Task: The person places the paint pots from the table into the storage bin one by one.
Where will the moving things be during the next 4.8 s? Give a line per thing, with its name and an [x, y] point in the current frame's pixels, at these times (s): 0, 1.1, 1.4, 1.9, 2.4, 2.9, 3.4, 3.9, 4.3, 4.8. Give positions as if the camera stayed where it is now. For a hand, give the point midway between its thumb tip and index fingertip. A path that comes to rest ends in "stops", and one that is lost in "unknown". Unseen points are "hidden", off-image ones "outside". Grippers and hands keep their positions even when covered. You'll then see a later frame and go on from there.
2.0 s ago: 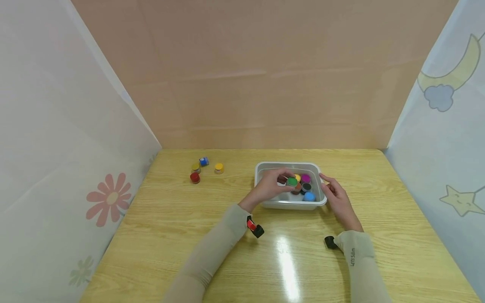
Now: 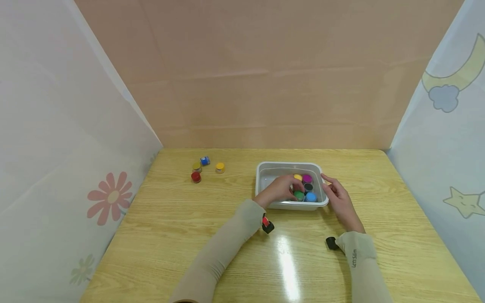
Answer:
left hand: [306, 199] [307, 199] [307, 198] [302, 186] [260, 157] [232, 156] [209, 167] [202, 175] stops

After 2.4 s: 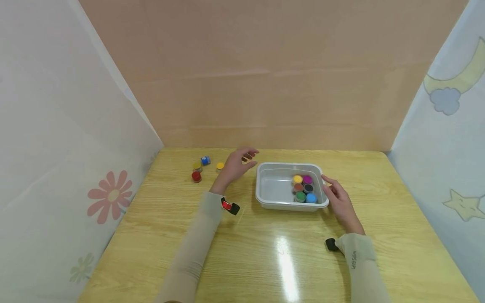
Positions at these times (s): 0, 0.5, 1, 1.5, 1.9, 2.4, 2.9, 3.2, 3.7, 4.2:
red paint pot: [196, 177] [196, 177] [196, 176] [196, 176] [195, 177] [197, 176] [212, 177] [221, 174] [244, 172] [262, 173]
left hand: [261, 158] [232, 156] [209, 166] [202, 175] [202, 177] [204, 177] [220, 178] [230, 176] [254, 175] [273, 175]

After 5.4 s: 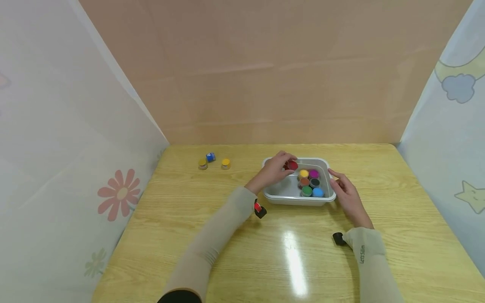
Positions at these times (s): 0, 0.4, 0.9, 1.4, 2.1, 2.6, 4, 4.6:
red paint pot: [292, 166] [295, 168] [294, 171] [294, 173] stops
left hand: [300, 167] [303, 170] [303, 172] [302, 175] [302, 176] [302, 175] [302, 170] [271, 149]

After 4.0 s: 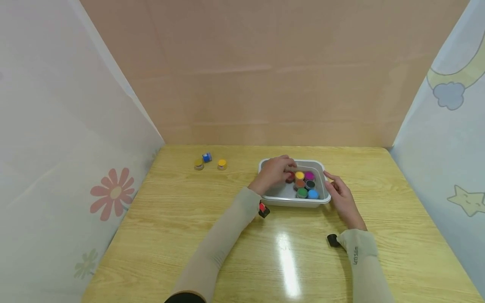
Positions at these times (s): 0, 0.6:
left hand: [298, 172] [268, 150]

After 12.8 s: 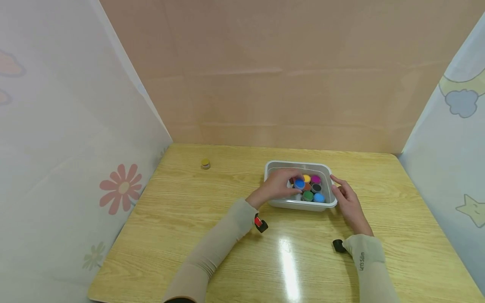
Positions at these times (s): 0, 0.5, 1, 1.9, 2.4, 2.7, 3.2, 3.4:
dark blue paint pot: [299, 185] [298, 189] [298, 194] stops
left hand: [308, 189] [308, 193] [307, 197] [305, 199] [305, 199] [306, 198] [282, 164] [250, 150]

